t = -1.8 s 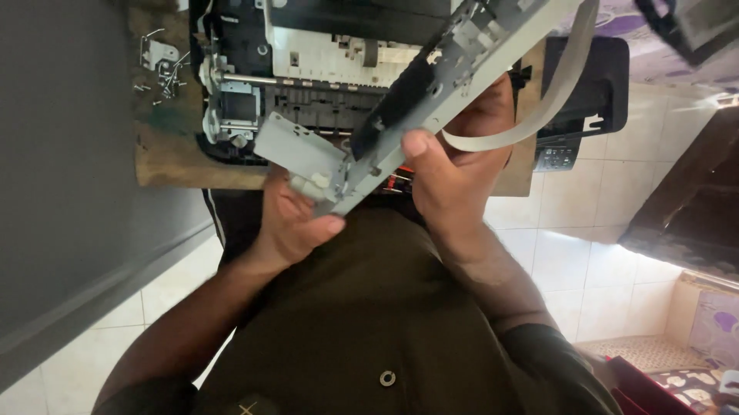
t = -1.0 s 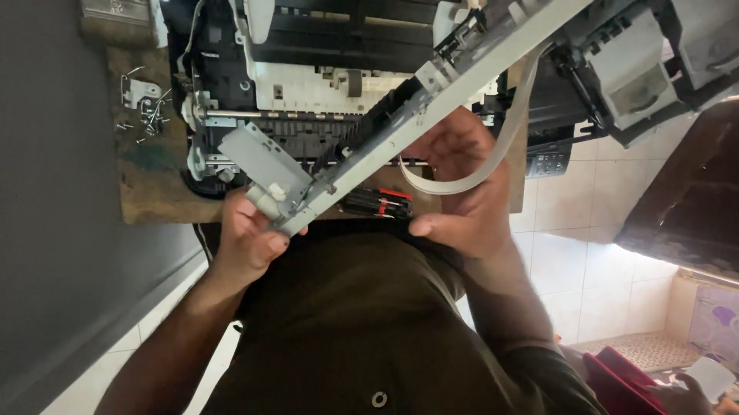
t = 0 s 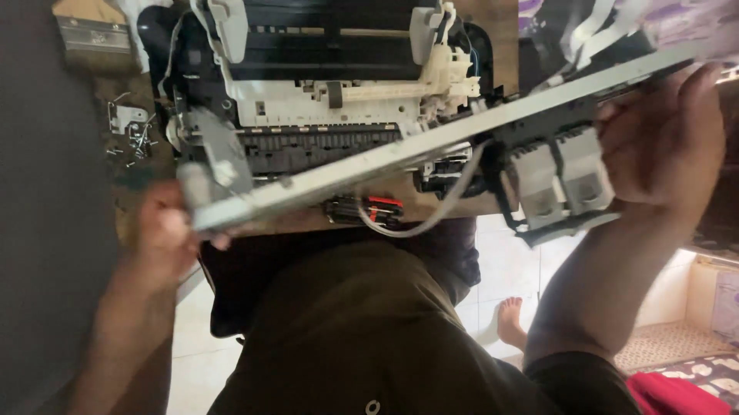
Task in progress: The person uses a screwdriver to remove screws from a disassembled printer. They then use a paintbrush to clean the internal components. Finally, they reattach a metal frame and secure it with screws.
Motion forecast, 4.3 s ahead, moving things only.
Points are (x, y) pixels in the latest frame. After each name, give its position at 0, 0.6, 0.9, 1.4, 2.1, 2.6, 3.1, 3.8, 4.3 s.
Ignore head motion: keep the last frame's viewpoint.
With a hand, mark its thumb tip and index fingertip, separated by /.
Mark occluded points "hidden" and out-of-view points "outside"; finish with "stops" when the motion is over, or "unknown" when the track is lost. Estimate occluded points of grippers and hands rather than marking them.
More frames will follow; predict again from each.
long metal printer carriage frame: (456, 133) (389, 152) (375, 156) (373, 152) (350, 150) (347, 144) (335, 131) (339, 126) (341, 125)
left hand: (191, 221)/(202, 208) (165, 154)/(186, 139) (143, 144)/(146, 169) (183, 169)/(183, 133) (192, 175)/(165, 128) (199, 153)/(149, 107) (195, 134)/(148, 100) (186, 124)/(147, 91) (164, 137)/(132, 99)
right hand: (714, 70)/(632, 38) (626, 113)/(574, 86) (610, 133)/(568, 102) (593, 127)/(559, 96) (556, 123)/(537, 103) (542, 123)/(531, 107) (533, 119)/(526, 120) (541, 109)/(530, 117) (516, 103)/(501, 110)

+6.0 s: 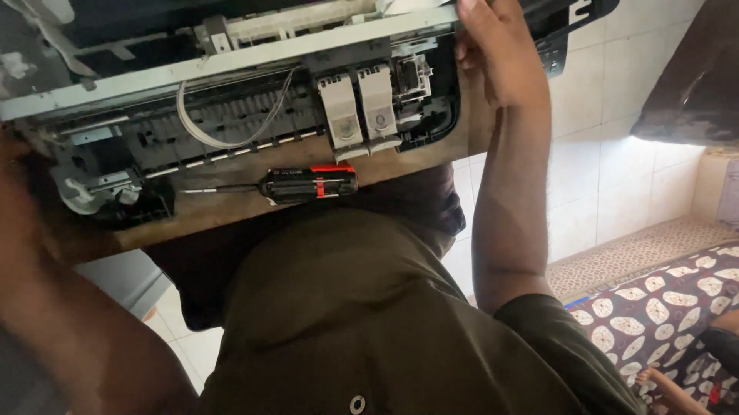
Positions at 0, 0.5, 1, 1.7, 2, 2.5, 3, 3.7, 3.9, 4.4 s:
long metal printer carriage frame: (231, 58) (215, 47) (219, 47) (221, 52) (247, 59) (275, 75) (328, 87) (333, 86) (347, 92) (327, 86)
right hand: (462, 6)/(452, 16) (453, 8)/(461, 39) outside/(452, 25) outside outside (493, 9)/outside (470, 11)/outside (462, 55)/outside (479, 54)/(479, 17) (466, 13)/outside

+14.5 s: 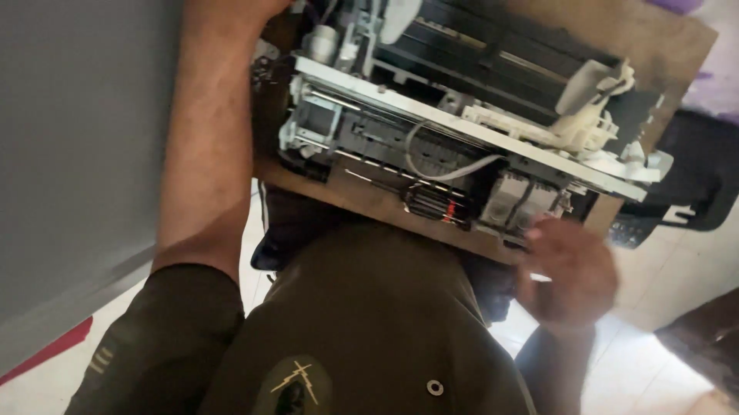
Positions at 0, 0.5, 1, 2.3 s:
black and red screwdriver: (427, 202) (427, 202) (421, 200) (493, 238)
right hand: (515, 252)/(520, 245) (422, 233)/(423, 214) (422, 219)/(428, 213) (446, 273)/(520, 179)

